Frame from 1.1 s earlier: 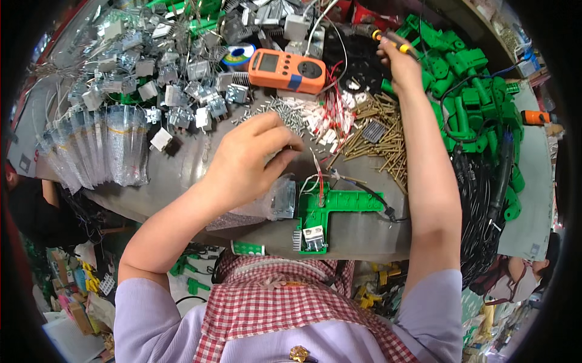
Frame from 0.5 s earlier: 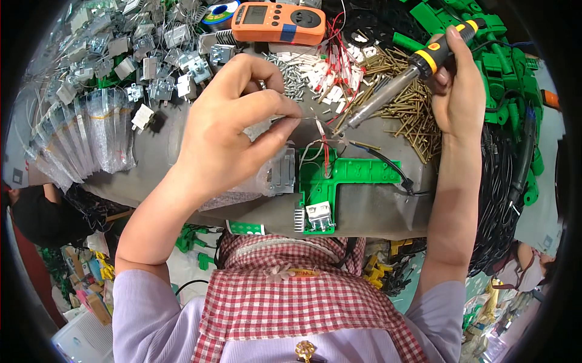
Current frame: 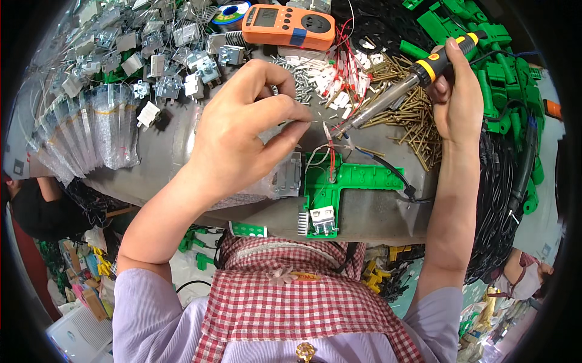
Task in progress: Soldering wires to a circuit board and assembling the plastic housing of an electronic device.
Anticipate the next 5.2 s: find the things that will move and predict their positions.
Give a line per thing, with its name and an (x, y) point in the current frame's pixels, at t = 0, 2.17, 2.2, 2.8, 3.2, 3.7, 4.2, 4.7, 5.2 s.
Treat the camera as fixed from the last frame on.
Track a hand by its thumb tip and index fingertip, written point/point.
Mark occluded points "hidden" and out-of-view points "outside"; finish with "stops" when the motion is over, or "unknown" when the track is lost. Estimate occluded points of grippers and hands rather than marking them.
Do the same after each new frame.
black and yellow soldering iron: (418, 75) (375, 63) (374, 64) (390, 68) (386, 71) (388, 68) (395, 68) (426, 161) (405, 159)
thin solder wire: (316, 121) (313, 138) (314, 138) (313, 113) (316, 116) (317, 114) (307, 109) (305, 205) (305, 209)
left hand: (295, 125)/(300, 115) (293, 142)/(298, 132) (292, 142)/(298, 133) (293, 117)/(300, 108) (296, 121)/(303, 112) (301, 118)/(306, 110) (291, 116)/(294, 106) (283, 207)/(292, 200) (290, 208)/(300, 204)
right hand: (452, 41)/(437, 51) (383, 15)/(388, 40) (382, 16)/(389, 42) (410, 36)/(407, 58) (405, 40)/(400, 60) (405, 37)/(405, 59) (414, 38)/(411, 58) (466, 135)/(443, 137) (447, 131)/(427, 133)

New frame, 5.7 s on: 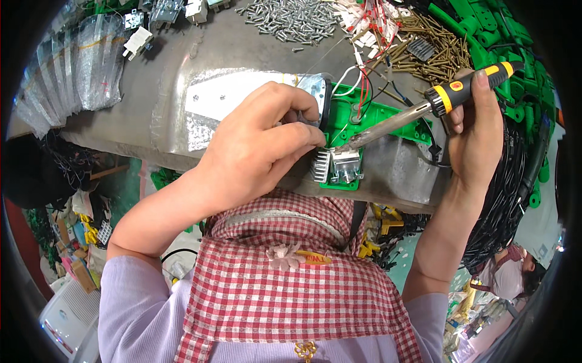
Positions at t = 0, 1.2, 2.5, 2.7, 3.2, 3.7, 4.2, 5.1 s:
black and yellow soldering iron: (434, 103) (424, 104) (434, 111) (437, 112) (442, 120) stops
right hand: (481, 72)/(461, 83) (465, 76)/(448, 84) (485, 89)/(463, 97) (489, 93)/(468, 98) (488, 103)/(466, 101) stops

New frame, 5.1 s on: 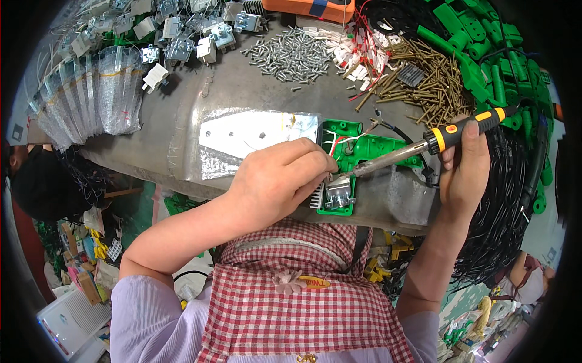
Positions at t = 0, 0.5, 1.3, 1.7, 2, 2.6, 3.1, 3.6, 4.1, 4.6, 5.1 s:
thin solder wire: hidden hidden (296, 137) (322, 174) (321, 175) hidden hidden (302, 95) stops
left hand: (315, 175)/(323, 169) (316, 176)/(327, 159) (294, 190)/(300, 186) (306, 177)/(312, 167) (302, 176)/(309, 169) (356, 177)/(356, 121) (336, 139)/(353, 133) (331, 161)/(342, 150) (329, 165)/(340, 154) stops

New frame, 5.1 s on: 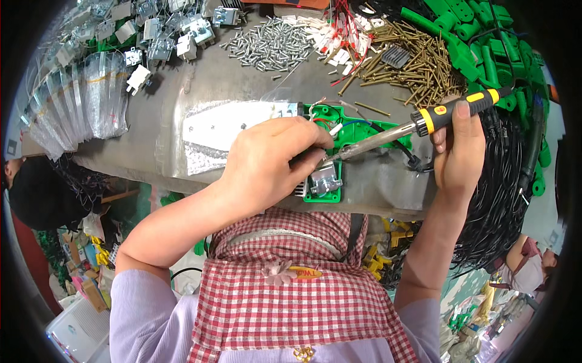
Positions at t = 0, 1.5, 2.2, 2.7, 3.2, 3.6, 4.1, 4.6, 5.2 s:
black and yellow soldering iron: (419, 123) hidden outside outside hidden hidden hidden hidden hidden
left hand: (314, 154)/(324, 143) (315, 160)/(323, 147) (311, 159)/(321, 145) (313, 161)/(322, 146) (314, 152)/(321, 138) (311, 154)/(317, 142) (330, 121)/(339, 108) stops
right hand: (461, 100)/(444, 103) (341, 108)/(339, 98) (344, 95)/(346, 90) (354, 99)/(353, 91) (351, 96)/(350, 90) (345, 107)/(351, 100) (358, 118)/(361, 115) (351, 118)/(349, 113) (351, 118)/(349, 114)

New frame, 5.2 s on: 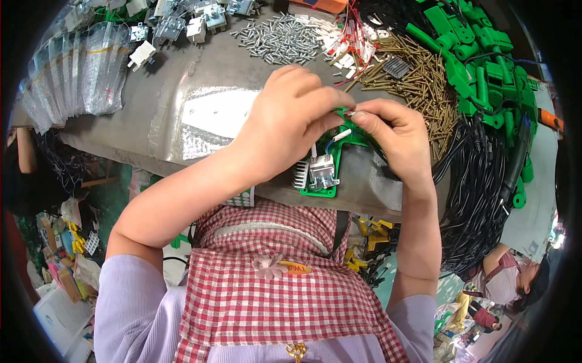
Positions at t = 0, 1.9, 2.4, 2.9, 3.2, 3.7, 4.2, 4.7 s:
left hand: (336, 118)/(343, 104) (294, 149)/(309, 138) (291, 154)/(304, 152) (312, 123)/(346, 111) (303, 134)/(328, 127) (307, 135)/(321, 127) (302, 141)/(310, 136) (313, 145)/(320, 143)
right hand: (354, 118)/(351, 114) (307, 187)/(332, 154) (304, 190)/(326, 153) (304, 189)/(327, 155) (305, 188)/(327, 153) (303, 187)/(326, 153) (302, 188)/(327, 155) (301, 194)/(325, 159)

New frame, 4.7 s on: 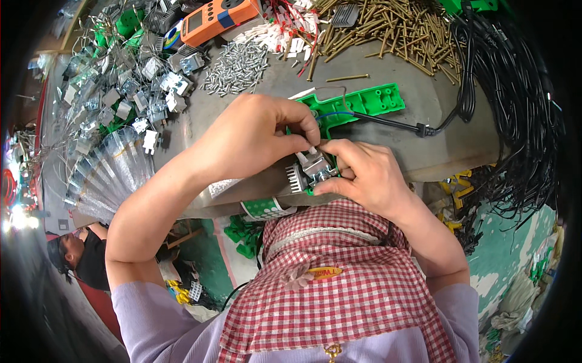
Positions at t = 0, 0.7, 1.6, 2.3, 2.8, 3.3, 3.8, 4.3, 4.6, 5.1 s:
green plastic housing half with wired heating plate: (322, 119) (324, 123) (325, 123) (318, 128) (312, 117) (310, 123) (334, 117) (325, 125) stops
black power cord: (423, 130) (423, 130) (423, 130) (423, 130) (423, 130) (416, 138) (416, 99) (408, 116) (406, 116) (428, 107)
left hand: (301, 144)/(308, 138) (308, 153)/(315, 141) (304, 153)/(311, 145) (291, 147)/(299, 137) (295, 149)/(295, 141) (283, 151)/(288, 142) (352, 133)/(373, 93) (355, 171)/(366, 136) (358, 168)/(365, 134) (328, 198)/(326, 182)
right hand: (316, 192)/(325, 149) (314, 193)/(329, 154) (314, 196)/(327, 159) (309, 196)/(318, 169) (382, 133)/(393, 106) (399, 137)/(405, 128) (422, 105)/(416, 90) (413, 126)/(408, 110) (418, 130)/(408, 110) (356, 117)/(351, 104)

